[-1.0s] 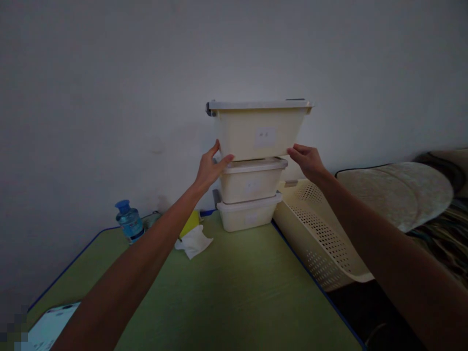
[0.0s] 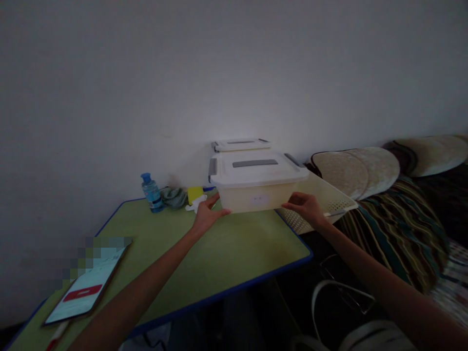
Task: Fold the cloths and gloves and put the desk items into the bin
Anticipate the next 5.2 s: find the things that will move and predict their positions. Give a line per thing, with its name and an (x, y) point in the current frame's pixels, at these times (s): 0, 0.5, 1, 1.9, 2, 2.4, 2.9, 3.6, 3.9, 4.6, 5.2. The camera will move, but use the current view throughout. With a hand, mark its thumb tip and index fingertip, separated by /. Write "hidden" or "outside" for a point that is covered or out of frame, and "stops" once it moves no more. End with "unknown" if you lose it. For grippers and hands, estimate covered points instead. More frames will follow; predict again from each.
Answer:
cream plastic bin with grey latches: (256, 195) (247, 215) (248, 220) (247, 217) stops
white lid with grey handle: (256, 166) (245, 190) stops
left hand: (230, 209)/(226, 192) (226, 231)/(223, 216) (223, 235)/(221, 220) (218, 192)/(210, 181) (220, 195)/(210, 181) (217, 196)/(213, 183) (216, 196)/(213, 184) (216, 195)/(213, 183) (217, 195)/(214, 183) (215, 196)/(214, 183) (206, 196)/(209, 185)
right hand: (282, 205)/(283, 197) (270, 223)/(273, 216) (268, 225)/(271, 218) (269, 184)/(265, 179) (269, 188)/(266, 178) stops

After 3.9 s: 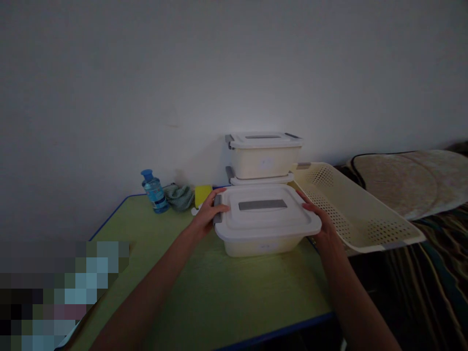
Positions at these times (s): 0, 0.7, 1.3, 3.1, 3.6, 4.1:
white lid with grey handle: (264, 208) (264, 208) (264, 208) (266, 199) (270, 198) (273, 194)
left hand: (229, 208)/(226, 190) (225, 209)/(225, 189) (215, 206)/(219, 190) (217, 206)/(222, 180) (217, 198)/(218, 174) (218, 196)/(222, 182)

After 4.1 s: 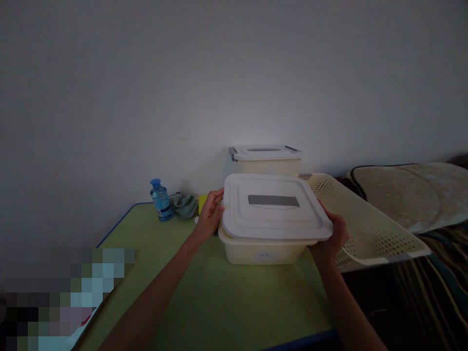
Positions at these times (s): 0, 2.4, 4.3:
white lid with grey handle: (274, 204) (265, 149) (267, 148)
right hand: (338, 217)/(321, 211) (293, 144)/(291, 149) (322, 137)/(316, 142)

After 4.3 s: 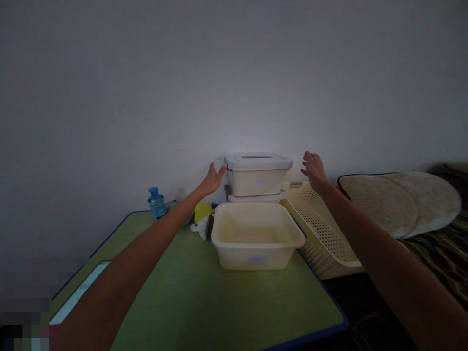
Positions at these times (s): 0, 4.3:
left hand: (226, 163)/(214, 162) (221, 253)/(223, 224)

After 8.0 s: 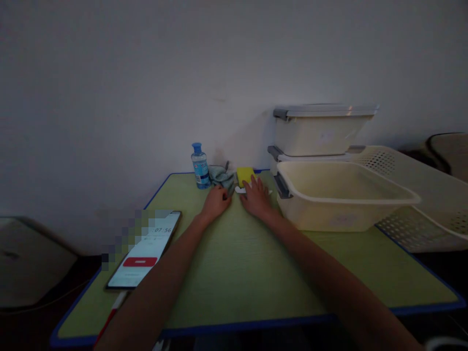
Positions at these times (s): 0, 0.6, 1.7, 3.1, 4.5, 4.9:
yellow and green sponge: (245, 175) (245, 175) (247, 178) (243, 197) (237, 197) (235, 201)
grey-green cloth: (222, 177) (225, 179) (214, 188) stops
crumpled white tissue: (252, 191) (247, 191) (247, 200) hidden hidden hidden
left hand: (229, 198)/(227, 200) (218, 179)/(221, 173) (239, 176)/(238, 165) (235, 206)/(238, 193) (230, 194)/(222, 190) (222, 191)/(236, 190)
right hand: (242, 195)/(243, 181) (248, 194)/(244, 184) (232, 226)/(229, 205) (242, 215)/(248, 183) (242, 220)/(248, 183) (243, 224)/(237, 194)

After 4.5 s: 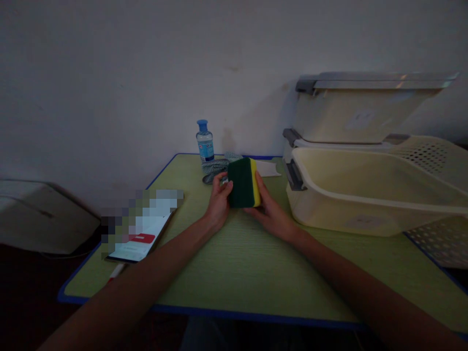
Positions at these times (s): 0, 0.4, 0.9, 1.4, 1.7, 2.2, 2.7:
left hand: (235, 180)/(227, 174) (226, 176)/(242, 175) (223, 174)/(243, 172) (225, 176)/(245, 174) (230, 176)/(246, 176) (237, 182)/(223, 162) (241, 192)/(246, 167)
right hand: (245, 208)/(256, 169) (247, 213)/(242, 180) (243, 213)/(253, 172) (240, 217)/(257, 169) (242, 215)/(258, 168) (247, 213)/(258, 168) (251, 210)/(257, 167)

